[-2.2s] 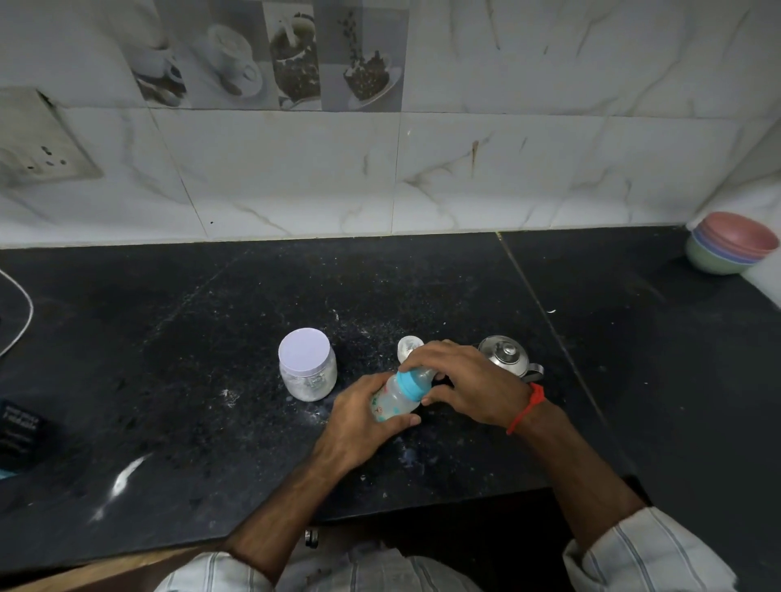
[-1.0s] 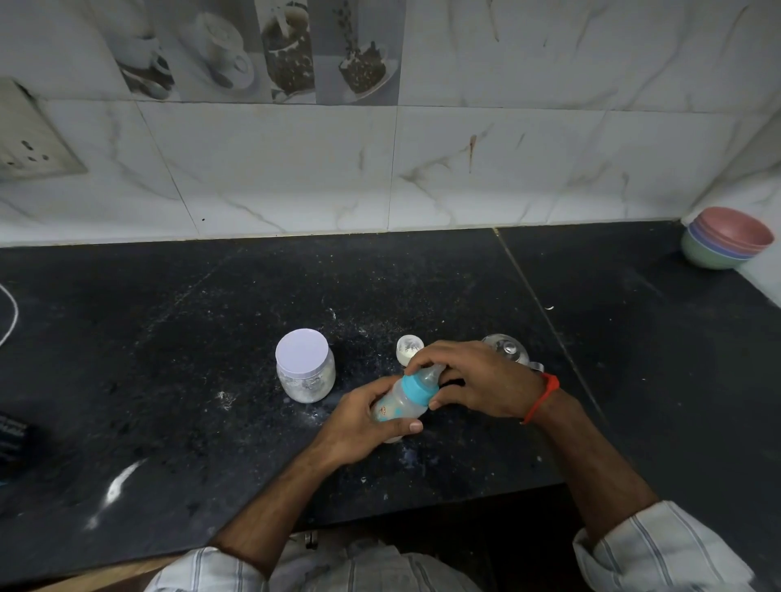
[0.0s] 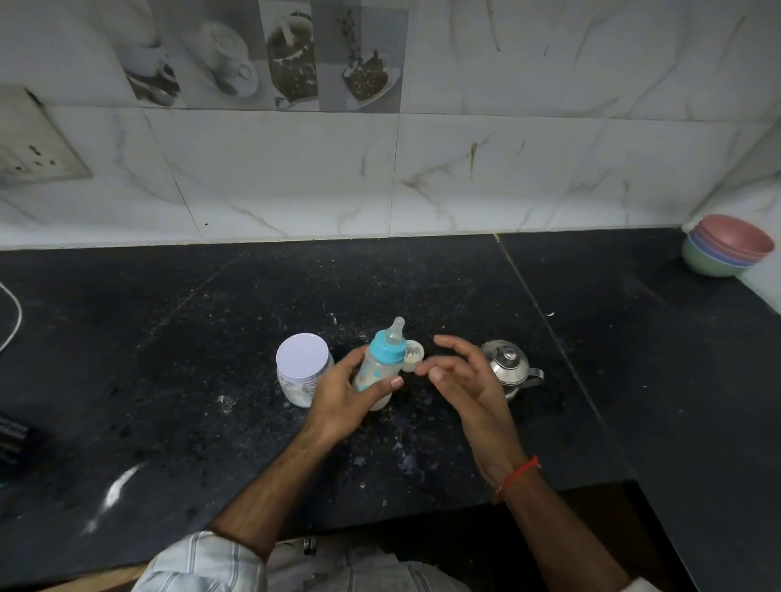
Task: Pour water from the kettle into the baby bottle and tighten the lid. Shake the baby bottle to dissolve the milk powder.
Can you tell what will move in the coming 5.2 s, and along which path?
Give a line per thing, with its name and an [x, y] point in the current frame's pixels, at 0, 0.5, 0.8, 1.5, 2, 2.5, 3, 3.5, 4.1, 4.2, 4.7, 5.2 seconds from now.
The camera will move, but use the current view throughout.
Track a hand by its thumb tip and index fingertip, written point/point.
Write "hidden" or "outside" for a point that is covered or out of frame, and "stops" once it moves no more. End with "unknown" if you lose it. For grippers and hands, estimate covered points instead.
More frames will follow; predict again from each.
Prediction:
baby bottle with blue collar: [379, 365] [422, 403] [422, 387] [428, 375] [413, 364] [423, 353] [481, 329] [466, 386] [562, 380] [547, 399] [576, 379] [519, 394]
left hand: [404, 377]/[382, 345] [428, 417]/[433, 386] [428, 404]/[430, 362] [436, 401]/[433, 357] [430, 389]/[392, 317] [414, 394]/[369, 296] [357, 365]/[349, 321] [397, 381]/[385, 339] [443, 393]/[428, 356] [453, 394]/[436, 356] [432, 394]/[416, 357] [421, 388]/[415, 350]
right hand: [431, 371]/[435, 342] [404, 391]/[412, 319] [407, 351]/[412, 349] [412, 348]/[410, 339] [409, 360]/[439, 305] [440, 338]/[472, 309] [449, 329]/[579, 303] [441, 389]/[489, 332] [521, 394]/[589, 333] [511, 410]/[568, 339] [538, 395]/[642, 336] [488, 389]/[554, 332]

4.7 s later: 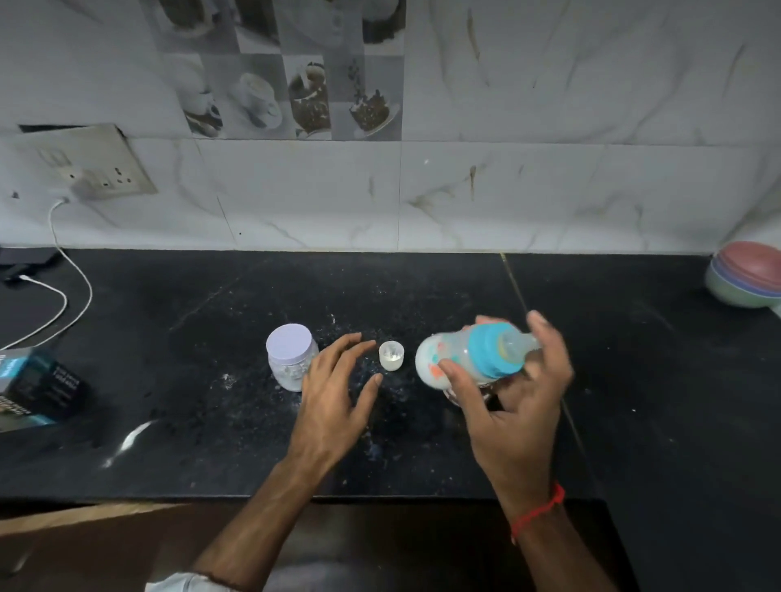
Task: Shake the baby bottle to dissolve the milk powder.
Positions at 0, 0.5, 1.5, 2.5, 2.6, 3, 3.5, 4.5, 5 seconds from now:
baby bottle with blue collar: [470, 355] [431, 370] [458, 337] [443, 340] [424, 368] [409, 370] [437, 357] [431, 356] [475, 320]
left hand: [379, 376]/[371, 343] [374, 372]/[372, 338] [370, 374]/[369, 341] [372, 370]/[371, 340] [373, 367]/[378, 342] [383, 353]/[424, 385] [382, 351]/[379, 327] [375, 361]/[376, 338] [370, 358]/[372, 335]
right hand: [444, 371]/[519, 318] [414, 368]/[455, 314] [437, 345]/[491, 302] [425, 349]/[480, 299] [410, 365]/[455, 313] [395, 377]/[446, 310] [419, 356]/[478, 298] [410, 357]/[456, 300] [445, 332]/[522, 287]

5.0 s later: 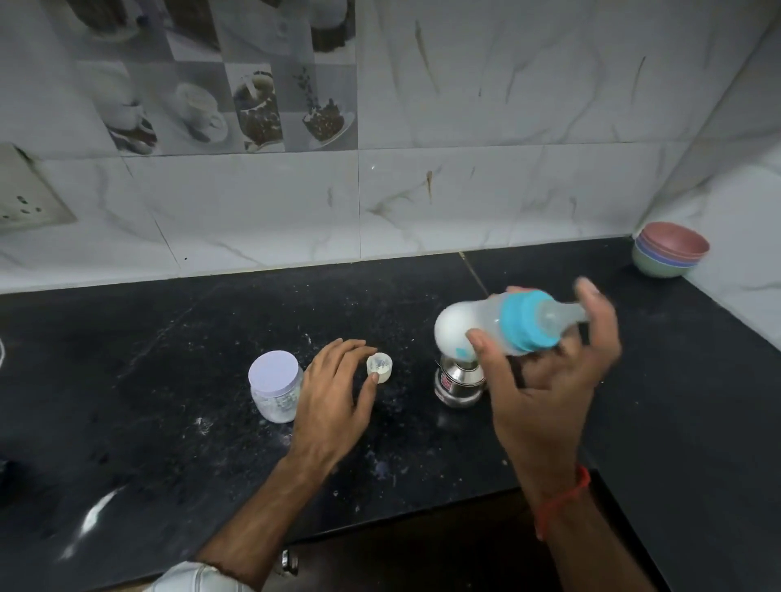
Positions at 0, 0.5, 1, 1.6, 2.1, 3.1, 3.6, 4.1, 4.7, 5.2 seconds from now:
baby bottle with blue collar: [498, 326] [447, 372] [425, 382] [466, 351] [448, 359] [439, 374] [457, 346] [439, 380] [437, 378] [423, 381]
left hand: [373, 376]/[370, 351] [381, 375]/[380, 352] [404, 375]/[443, 417] [357, 345]/[363, 350] [367, 364]/[366, 350] [366, 377]/[365, 356] [364, 379]/[363, 359] [368, 379]/[367, 358] [372, 376]/[372, 356] [393, 355]/[436, 386]
right hand: [467, 341]/[542, 289] [432, 370]/[469, 315] [409, 398]/[454, 319] [437, 365]/[515, 291] [425, 366]/[481, 297] [416, 381]/[464, 315] [427, 362]/[488, 307] [418, 381]/[463, 317] [416, 380]/[450, 319] [400, 379]/[452, 313]

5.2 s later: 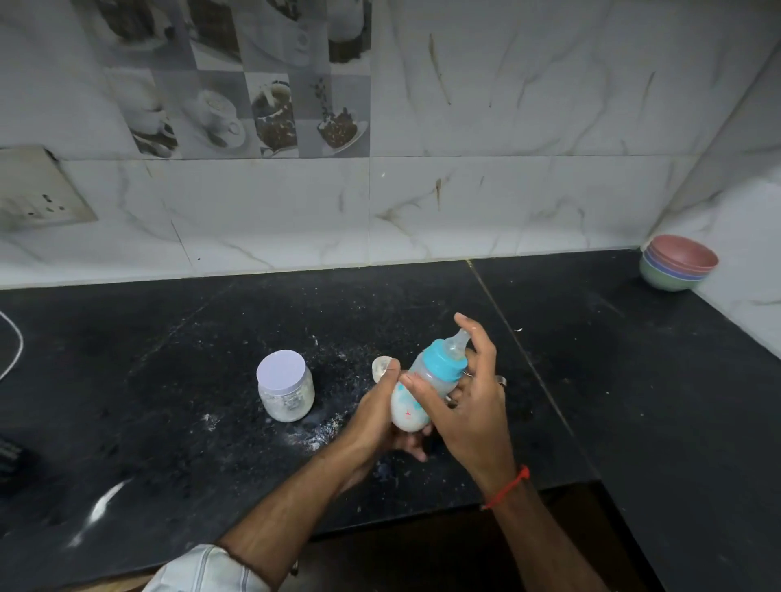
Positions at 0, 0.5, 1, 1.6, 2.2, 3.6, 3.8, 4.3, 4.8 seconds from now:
baby bottle with blue collar: [428, 382] [502, 335] [458, 361] [461, 372] [462, 363] [461, 364] [470, 344] [438, 388] [473, 351]
left hand: [400, 356]/[441, 388] [388, 371]/[384, 360] [374, 373]/[372, 352] [370, 374]/[370, 350] [373, 373]/[375, 350] [379, 393]/[375, 351] [383, 377]/[383, 356] [420, 372]/[453, 425] [378, 358]/[375, 348]
right hand: [406, 379]/[459, 315] [458, 348]/[552, 297] [430, 363]/[494, 304] [433, 372]/[484, 313] [438, 359]/[490, 303] [437, 363]/[483, 310] [449, 346]/[506, 302] [418, 395]/[463, 313] [445, 352]/[518, 288]

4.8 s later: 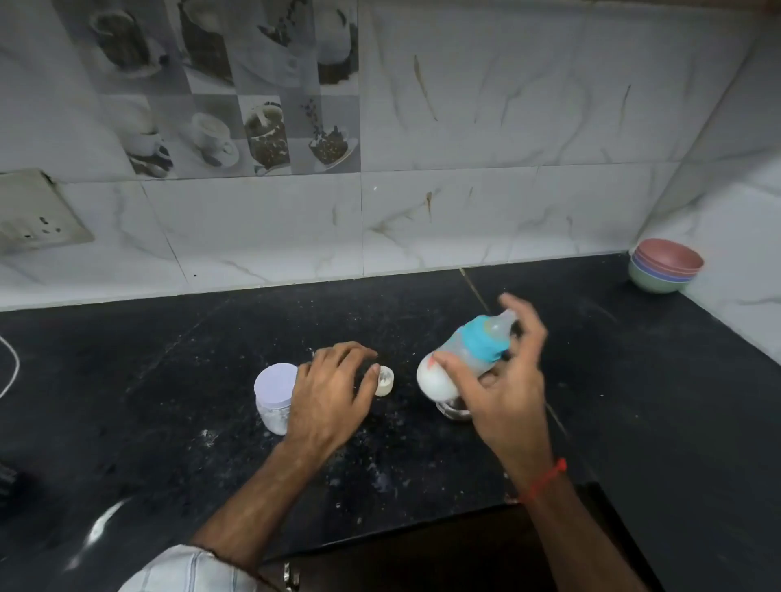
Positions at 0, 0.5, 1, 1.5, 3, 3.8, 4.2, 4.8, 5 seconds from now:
baby bottle with blue collar: [464, 358] [453, 363] [467, 341] [446, 369] [439, 366] [447, 392] [437, 368] [438, 355] [444, 344]
left hand: [373, 368]/[370, 358] [379, 379]/[375, 364] [379, 374]/[371, 346] [392, 364]/[400, 358] [398, 347]/[409, 357] [375, 340]/[393, 353] [405, 355]/[435, 388] [375, 346]/[424, 375] [356, 342]/[401, 365]
right hand: [437, 360]/[504, 296] [432, 360]/[484, 300] [440, 350]/[501, 299] [432, 366]/[486, 318] [432, 359]/[472, 314] [424, 385]/[460, 338] [432, 355]/[470, 312] [457, 325]/[441, 328] [475, 316]/[446, 326]

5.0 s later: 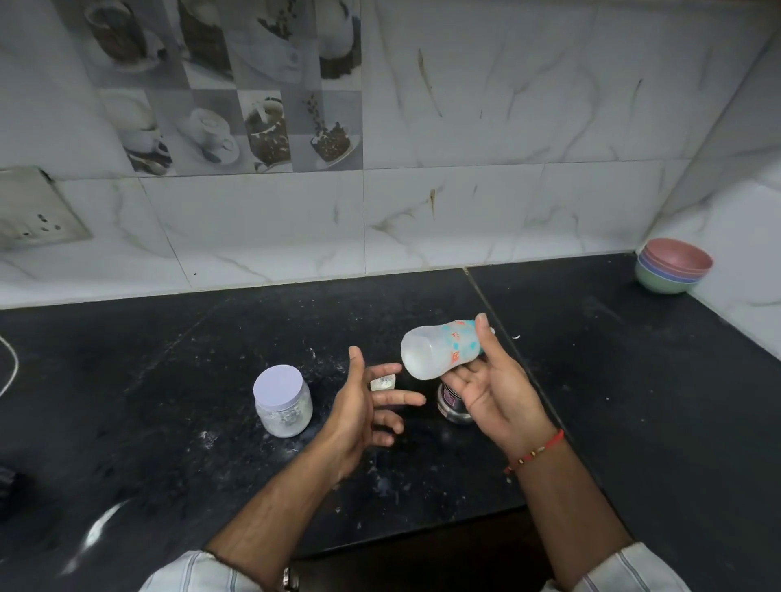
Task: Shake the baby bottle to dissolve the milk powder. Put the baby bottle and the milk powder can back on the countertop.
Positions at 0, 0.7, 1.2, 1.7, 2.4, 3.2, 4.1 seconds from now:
baby bottle with blue collar: [447, 348] [415, 330] [411, 346] stops
milk powder jar with lavender lid: [283, 400] [283, 400] [280, 396] [322, 389] [337, 417] [333, 444] [328, 362]
left hand: [356, 345]/[402, 368] [300, 367]/[300, 358] [307, 409]/[242, 372] [344, 419]/[313, 365] [358, 451]/[329, 344] [349, 478]/[347, 356] [357, 376]/[309, 343]
right hand: [479, 320]/[449, 329] [399, 324]/[415, 307] [399, 348]/[412, 329] [305, 382]/[314, 336] [328, 406]/[325, 375] [330, 445]/[319, 407] [442, 392]/[474, 346]

